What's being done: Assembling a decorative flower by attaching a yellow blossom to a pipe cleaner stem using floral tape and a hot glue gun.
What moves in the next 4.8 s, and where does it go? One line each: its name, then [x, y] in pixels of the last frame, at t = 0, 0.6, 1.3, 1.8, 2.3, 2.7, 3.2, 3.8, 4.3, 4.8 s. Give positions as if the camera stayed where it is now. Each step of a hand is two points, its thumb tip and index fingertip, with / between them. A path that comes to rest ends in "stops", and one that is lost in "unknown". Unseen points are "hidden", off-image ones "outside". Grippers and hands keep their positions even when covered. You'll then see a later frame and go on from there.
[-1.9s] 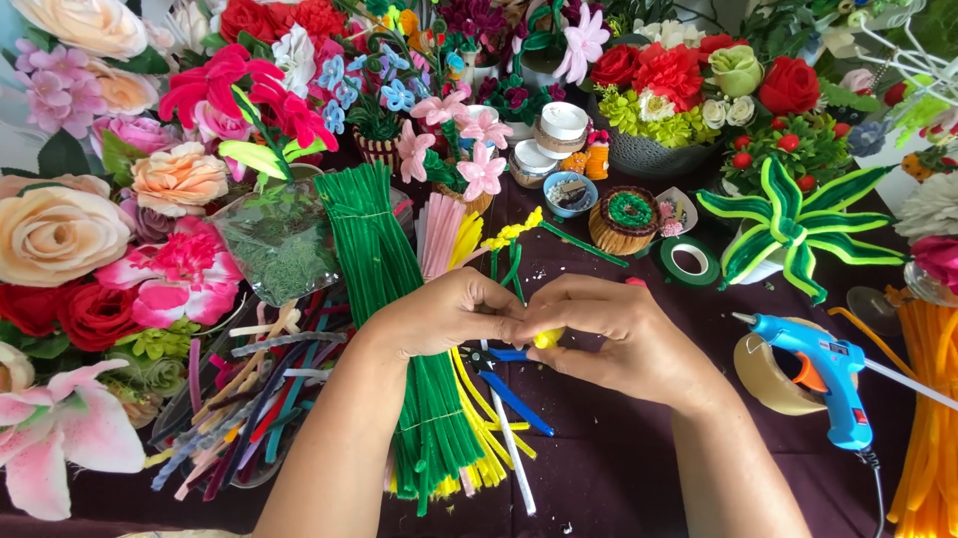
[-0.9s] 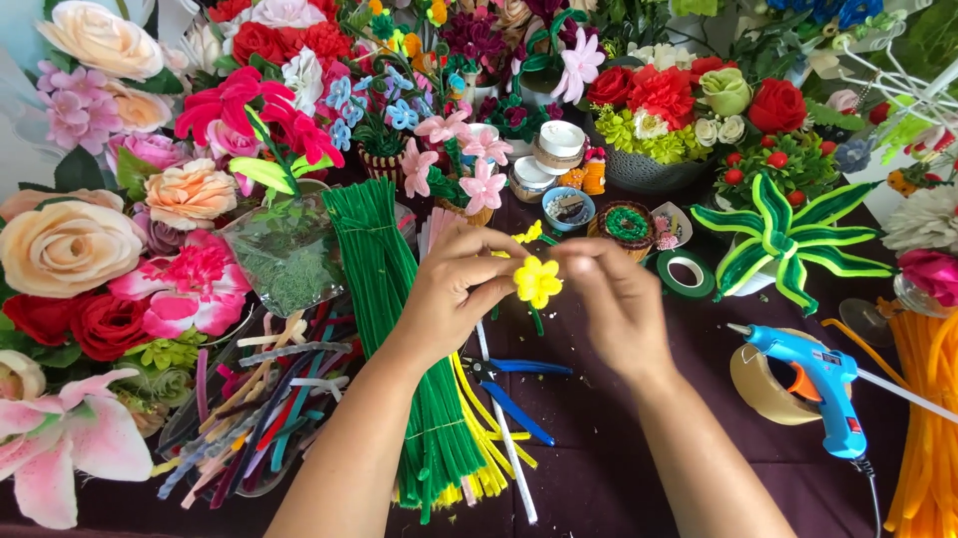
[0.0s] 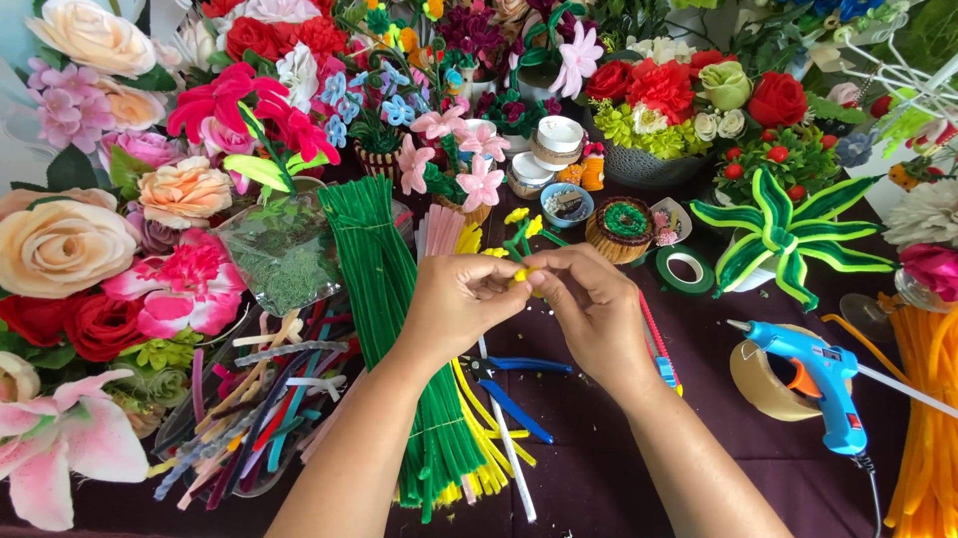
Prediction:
yellow pipe cleaner flower with long green stem: [522, 276] [526, 275] [521, 269] [522, 263] [521, 261] [521, 254] [527, 257] [529, 264] [545, 273] [546, 277]
left hand: [534, 288]/[533, 265] [529, 279]/[528, 261] [524, 276]/[522, 253] [522, 271]/[521, 246] [521, 267]/[523, 246] [518, 260]/[520, 240] [519, 265]/[522, 248] [525, 270]/[521, 252] [520, 268]/[538, 240] [537, 283]/[539, 275]
right hand: [529, 270]/[525, 264] [536, 269]/[529, 271] [534, 276]/[534, 280] [519, 271]/[521, 278] [533, 267]/[528, 277] [524, 272]/[526, 275] [527, 269]/[529, 279] [536, 263]/[533, 261] [560, 259]/[556, 267] [515, 319]/[542, 236]

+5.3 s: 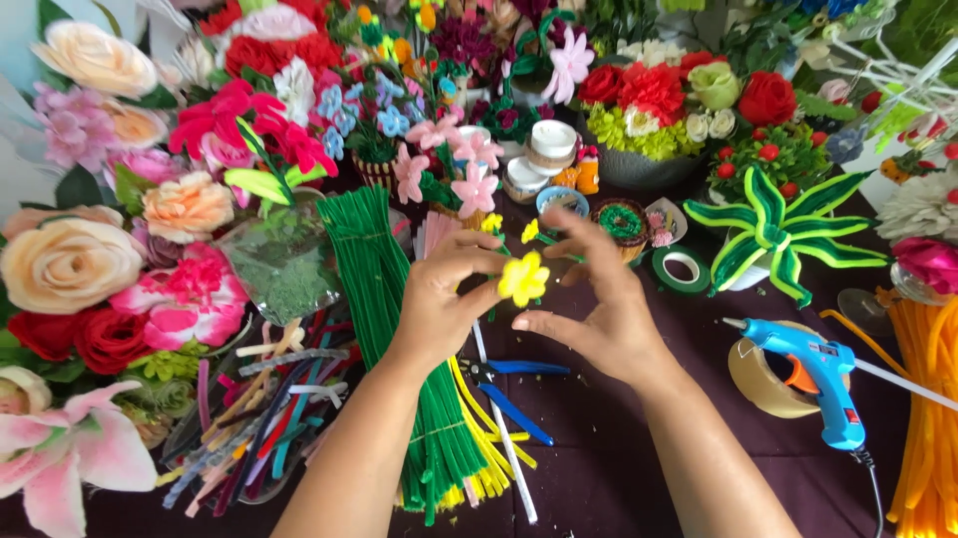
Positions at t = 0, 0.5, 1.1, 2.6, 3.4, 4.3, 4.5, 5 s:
yellow pipe cleaner flower with long green stem: [522, 279] [541, 311] [544, 314] [382, 211] [402, 218] [391, 212] [397, 213] [402, 215]
white pipe cleaner: [500, 423] [500, 423] [500, 423] [500, 423] [500, 423] [487, 404] [476, 353] [542, 213]
left hand: [518, 280]/[516, 271] [533, 305]/[535, 295] [516, 290]/[516, 301] [408, 214]/[420, 206] [433, 216]/[438, 215] [423, 219]/[431, 212] [423, 220]/[429, 213] [431, 227]/[433, 214]
right hand: [519, 319]/[555, 210] [521, 287]/[508, 297] [537, 291]/[535, 287] [526, 316]/[507, 336] [535, 357]/[524, 350] [508, 310]/[514, 317] [520, 308]/[516, 309] [711, 184]/[708, 196]

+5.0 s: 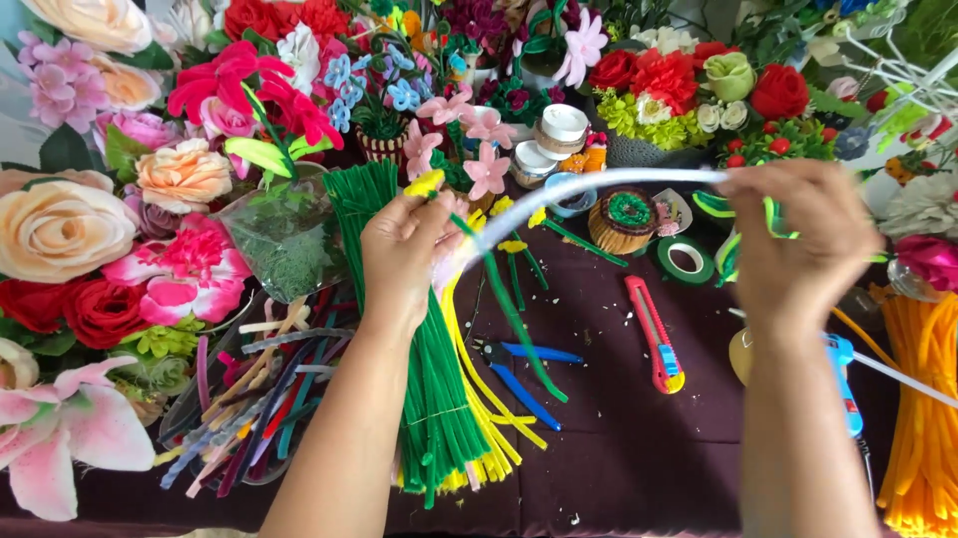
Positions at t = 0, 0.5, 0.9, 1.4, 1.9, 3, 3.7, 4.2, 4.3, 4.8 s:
yellow pipe cleaner flower with long green stem: [427, 185] [447, 221] stops
white pipe cleaner: [561, 191] [476, 291] [566, 267] [568, 251] [568, 256] [555, 250] [563, 260] [558, 256] [559, 256] [543, 248]
left hand: [446, 202]/[447, 190] [443, 208]/[406, 157] [555, 293]/[570, 277] [544, 267]/[559, 257] [550, 274]/[560, 274] [530, 269]/[543, 263] [549, 274]/[560, 274] [532, 269]/[547, 266] [533, 269]/[548, 266] [522, 260]/[538, 258]
right hand: [736, 168]/[734, 179] [603, 240]/[598, 244] [603, 248]/[594, 246] [607, 241]/[603, 235] [598, 245]/[594, 247] [620, 234]/[611, 229] [591, 247]/[586, 246] [598, 241]/[596, 234] [592, 244]/[595, 245] [610, 233]/[604, 224]

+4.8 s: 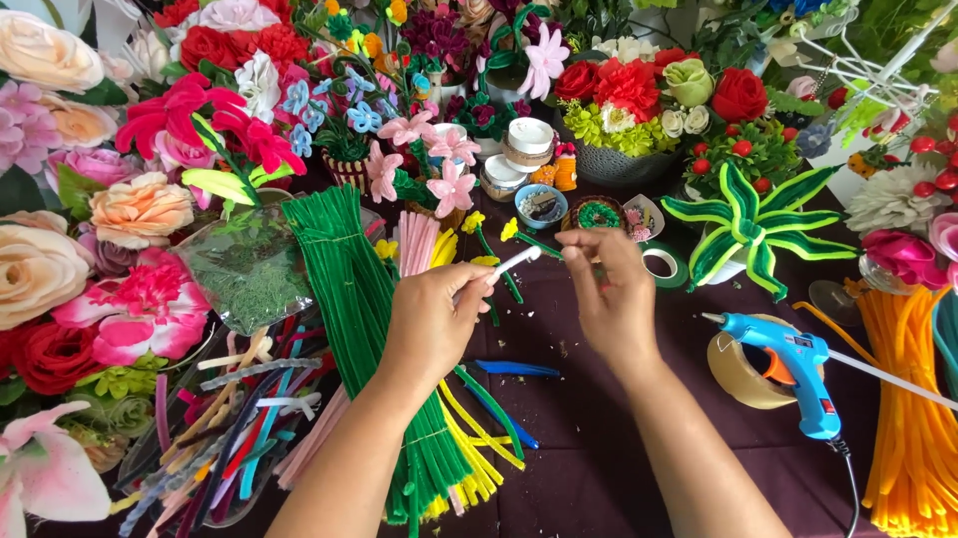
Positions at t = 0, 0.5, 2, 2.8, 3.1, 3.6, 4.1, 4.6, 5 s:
white pipe cleaner: [506, 265] [517, 269] [516, 276] [513, 277] [513, 277] [516, 283] [433, 365] [467, 361] [472, 360]
blue-handled wire cutters: [504, 386] [504, 386] [504, 386] [504, 386] [504, 386] [504, 386] [494, 373] [540, 280] [518, 289]
left hand: [482, 279]/[498, 276] [491, 284]/[509, 280] [494, 288]/[509, 285] [489, 287]/[506, 285] [490, 288]/[510, 284] [497, 294]/[513, 290] [457, 248]/[461, 229] [485, 264]/[483, 245] [490, 277]/[493, 256]
right hand: [569, 247]/[563, 237] [540, 268]/[533, 262] [542, 266]/[544, 269] [540, 265]/[542, 269] [537, 269]/[529, 272] [541, 260]/[528, 270] [494, 434]/[503, 366] [531, 307]/[526, 268] [511, 312]/[517, 273]

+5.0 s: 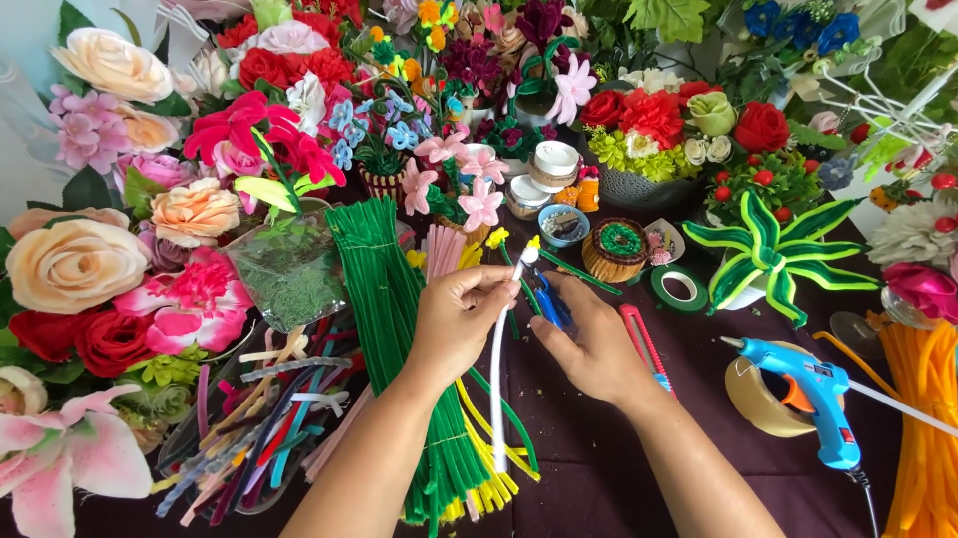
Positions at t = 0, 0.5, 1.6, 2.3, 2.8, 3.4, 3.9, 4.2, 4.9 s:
yellow pipe cleaner flower with long green stem: [415, 259] [415, 259] [415, 259] [415, 259] [415, 259] [498, 278] [446, 212] [427, 227] [467, 272]
white pipe cleaner: [495, 366] [506, 371] [483, 350] [462, 378] [462, 369] [537, 301] [529, 297] [509, 324] [496, 306]
blue-handled wire cutters: [543, 300] [540, 299] [520, 328] [516, 381] stops
small white pipe cleaner coil: hidden hidden [485, 265] [519, 307] [507, 300] [522, 318] [509, 347] [495, 376] [539, 302]
left hand: [516, 288]/[520, 268] [515, 287]/[518, 271] [485, 267]/[490, 265] [519, 303]/[511, 252] [504, 279]/[498, 250] [448, 248]/[467, 282] [464, 245]/[470, 235] [457, 240]/[462, 221] [475, 280]/[489, 239]
right hand: [535, 322]/[541, 286] [534, 314]/[535, 295] [511, 347]/[523, 310] [514, 310]/[511, 295] [506, 303]/[502, 297] [530, 320]/[527, 309] [509, 352]/[504, 341] [494, 382]/[492, 373] [544, 300]/[538, 296]

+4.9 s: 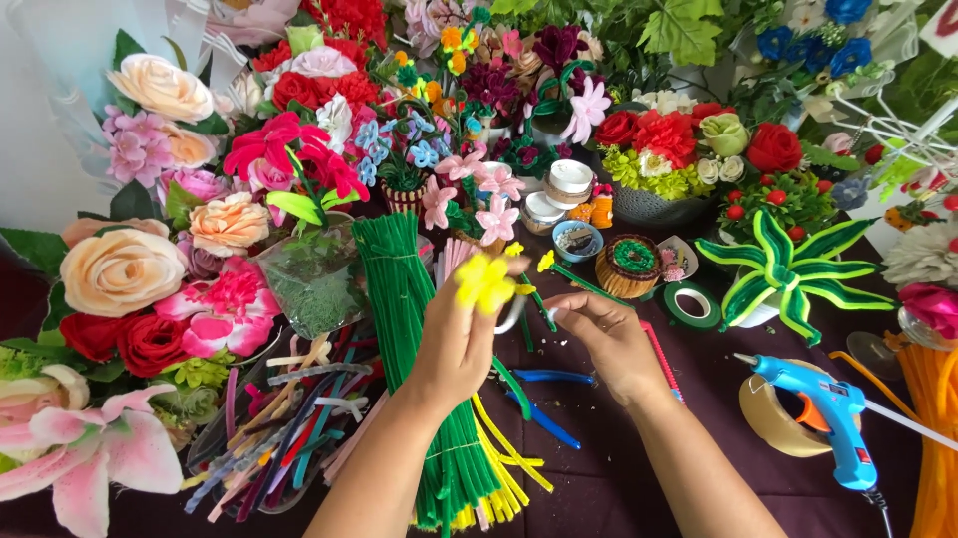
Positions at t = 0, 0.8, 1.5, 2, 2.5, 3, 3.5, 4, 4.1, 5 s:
yellow pipe cleaner flower with long green stem: [484, 284] [572, 314] [572, 306] [572, 309] [542, 291] stops
white pipe cleaner: [510, 317] [509, 420] stops
blue hot glue gun: [825, 400] [825, 400] [822, 400] [871, 395] [757, 335] [639, 352] [626, 353] stops
small white pipe cleaner coil: [552, 314] [581, 346] stops
left hand: [492, 291]/[506, 252] [535, 307]/[546, 311] [538, 308]/[540, 301] [544, 311]/[550, 302] [519, 293]/[532, 273] [521, 302]/[532, 277] stops
right hand: [557, 313]/[551, 309] [591, 336]/[583, 339] [837, 442]/[851, 465] [869, 445]/[846, 445] [734, 382]/[708, 349] [633, 388]/[648, 339] [622, 386]/[647, 336] stops

